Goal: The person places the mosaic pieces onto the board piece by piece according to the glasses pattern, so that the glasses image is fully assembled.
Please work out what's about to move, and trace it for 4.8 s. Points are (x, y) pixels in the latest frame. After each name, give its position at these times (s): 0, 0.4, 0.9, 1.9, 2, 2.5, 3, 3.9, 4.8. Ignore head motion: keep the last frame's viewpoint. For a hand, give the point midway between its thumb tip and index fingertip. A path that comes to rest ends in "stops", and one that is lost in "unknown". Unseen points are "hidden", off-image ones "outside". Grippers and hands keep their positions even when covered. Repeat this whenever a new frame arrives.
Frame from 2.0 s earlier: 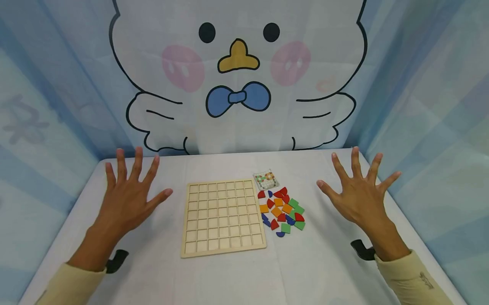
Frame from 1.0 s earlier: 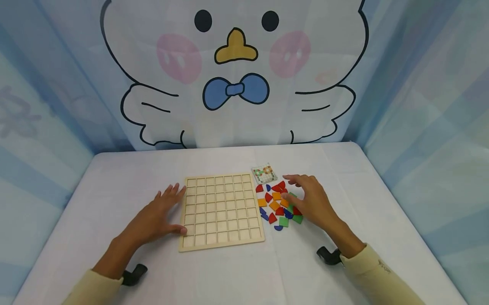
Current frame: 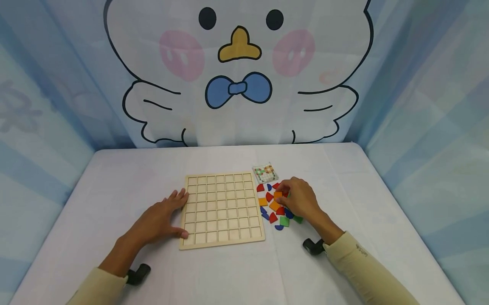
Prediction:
orange square tile: (278, 195) (269, 190) (251, 192) stops
red quarter-circle tile: (269, 197) (269, 197) (269, 197) (269, 197) (269, 197) (267, 194) (267, 184) (246, 184) (247, 185)
right hand: (277, 195) (270, 189) (252, 189) (266, 184) (267, 187) (266, 192) (264, 185) (249, 183) (260, 189)

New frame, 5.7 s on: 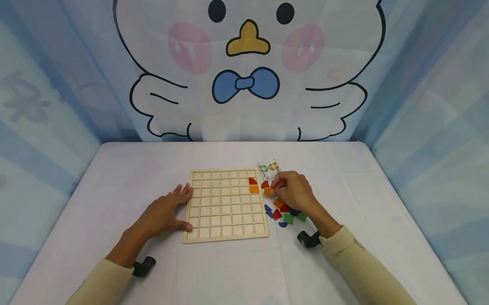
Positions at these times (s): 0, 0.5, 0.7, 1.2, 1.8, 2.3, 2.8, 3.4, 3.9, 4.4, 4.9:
orange square tile: (268, 191) (251, 182) (245, 182) stops
red quarter-circle tile: (265, 185) (265, 185) (265, 185) (265, 185) (265, 185) (265, 185) (265, 187) (264, 184) (245, 181) (234, 182) (235, 181)
right hand: (271, 190) (254, 182) (249, 180) (247, 179) (261, 174) (265, 183) (265, 185) (267, 181) (248, 179) (237, 179) (240, 178)

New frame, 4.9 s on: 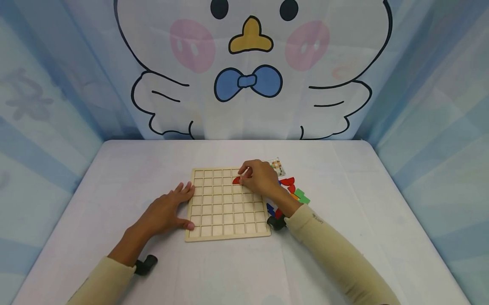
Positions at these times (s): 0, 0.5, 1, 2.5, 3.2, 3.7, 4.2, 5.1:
orange square tile: (280, 202) (280, 202) (281, 202) (239, 188) stops
right hand: (242, 177) (266, 181) (281, 200) (242, 186) (238, 187) (259, 180) (283, 178) (285, 180)

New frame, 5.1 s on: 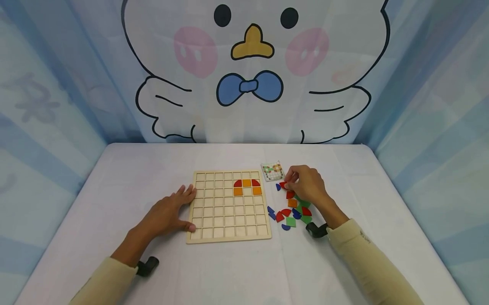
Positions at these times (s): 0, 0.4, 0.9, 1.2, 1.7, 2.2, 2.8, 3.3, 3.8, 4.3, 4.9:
red quarter-circle tile: (284, 186) (266, 188) (242, 199) stops
right hand: (286, 183) (269, 187) (245, 198) (242, 198) (243, 197) (261, 191) (288, 193) (294, 202) (290, 204) (288, 207) (286, 202)

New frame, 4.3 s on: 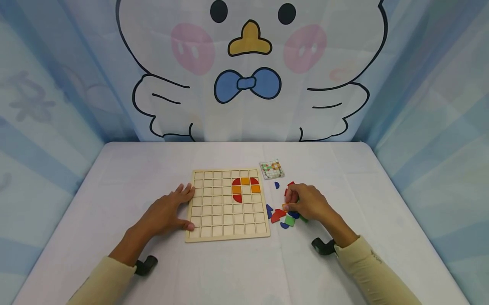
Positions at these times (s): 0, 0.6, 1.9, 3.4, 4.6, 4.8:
orange square tile: (286, 206) (283, 203) (247, 199) stops
red quarter-circle tile: (290, 184) (290, 184) (290, 184) (293, 184) (258, 197) (256, 197)
right hand: (287, 205) (285, 200) (250, 195) (293, 185) (260, 194) (258, 195)

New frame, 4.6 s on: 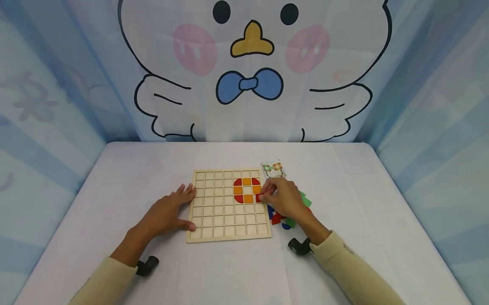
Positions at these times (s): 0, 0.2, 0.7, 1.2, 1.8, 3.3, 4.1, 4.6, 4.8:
blue semicircle tile: (278, 186) (278, 186) (278, 186) (278, 186) (278, 188) (257, 209) stops
right hand: (262, 195) (259, 196) (272, 187) (280, 185) (277, 191) (258, 205) (271, 208) stops

